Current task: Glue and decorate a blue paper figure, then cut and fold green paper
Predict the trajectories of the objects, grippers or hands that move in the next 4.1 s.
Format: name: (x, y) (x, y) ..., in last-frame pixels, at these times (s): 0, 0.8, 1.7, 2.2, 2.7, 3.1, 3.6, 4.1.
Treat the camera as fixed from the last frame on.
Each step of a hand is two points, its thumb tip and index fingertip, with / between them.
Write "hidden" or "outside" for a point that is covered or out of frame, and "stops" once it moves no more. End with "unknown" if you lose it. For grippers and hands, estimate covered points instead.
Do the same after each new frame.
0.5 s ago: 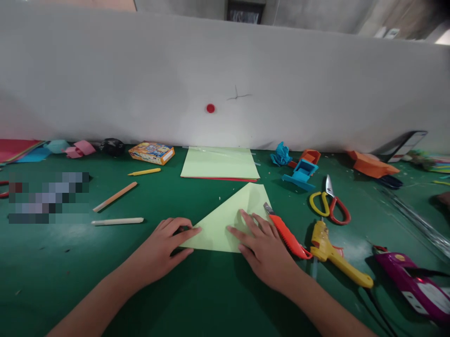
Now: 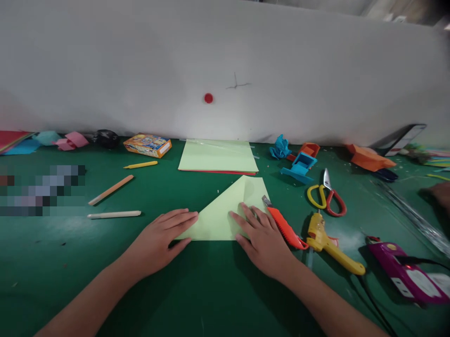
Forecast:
left hand: (188, 238)/(198, 218) (181, 233)/(197, 226) (175, 233)/(186, 232) stops
right hand: (240, 234)/(231, 214) (243, 234)/(234, 216) (244, 236)/(235, 218) (248, 233)/(236, 218) stops

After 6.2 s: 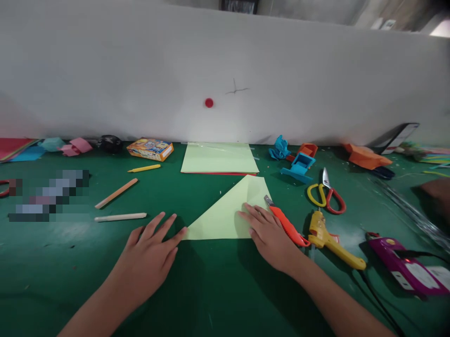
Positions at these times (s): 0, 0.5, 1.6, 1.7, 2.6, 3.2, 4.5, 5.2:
right hand: (252, 229)/(239, 214) (253, 230)/(239, 215) (220, 240)/(211, 233) (206, 243)/(196, 230) (209, 239)/(193, 220) (213, 242)/(190, 225) (247, 240)/(222, 225) unknown

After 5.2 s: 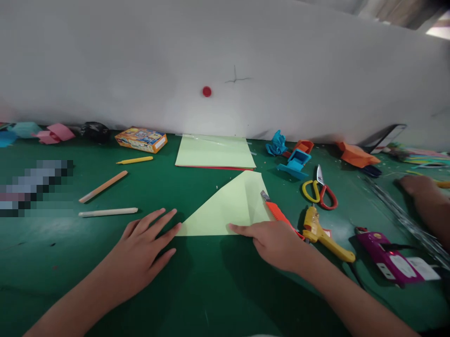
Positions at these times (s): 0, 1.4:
left hand: (170, 245)/(182, 230) (206, 257)/(226, 244)

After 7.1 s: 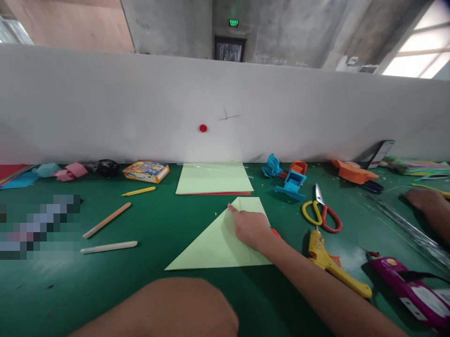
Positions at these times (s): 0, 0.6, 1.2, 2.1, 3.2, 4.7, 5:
folded light green paper: (226, 239) (226, 239) (226, 239) (226, 239) (225, 266) (241, 259) (259, 275)
red-orange utility knife: (277, 234) (277, 234) (277, 234) (277, 234) (277, 234) (285, 235) (289, 226)
left hand: outside (198, 238)/(206, 234) (167, 266)/(183, 257) (153, 280)/(164, 282) (177, 286)/(196, 276) outside/(257, 303) outside/(278, 327)
right hand: (238, 223)/(230, 205) (238, 223)/(230, 204) (238, 223)/(230, 204) (237, 225)/(227, 207) (234, 215)/(223, 207) (287, 239)/(280, 215) (297, 224)/(281, 213)

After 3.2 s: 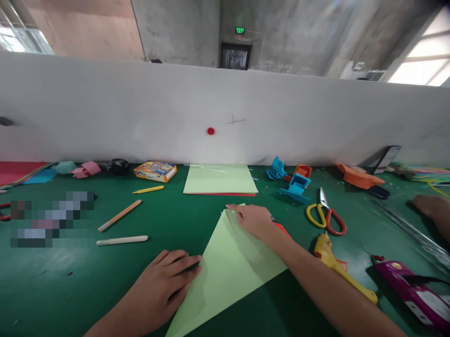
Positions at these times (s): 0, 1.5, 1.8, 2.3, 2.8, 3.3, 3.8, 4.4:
folded light green paper: (231, 262) (246, 256) (263, 272) stops
red-orange utility knife: (281, 228) (289, 235) (293, 225) (291, 229) (272, 234) (248, 248) stops
left hand: (185, 279)/(203, 271) outside/(261, 298) outside/(283, 322) (228, 294)/(246, 273) (219, 293)/(233, 271) (215, 306)/(231, 274) (210, 274)/(216, 257) (209, 267)/(219, 257)
right hand: (240, 214)/(228, 207) (291, 239)/(284, 216) (301, 224)/(286, 214) (296, 225)/(282, 218) (274, 242)/(261, 228) (251, 252)/(239, 243) stops

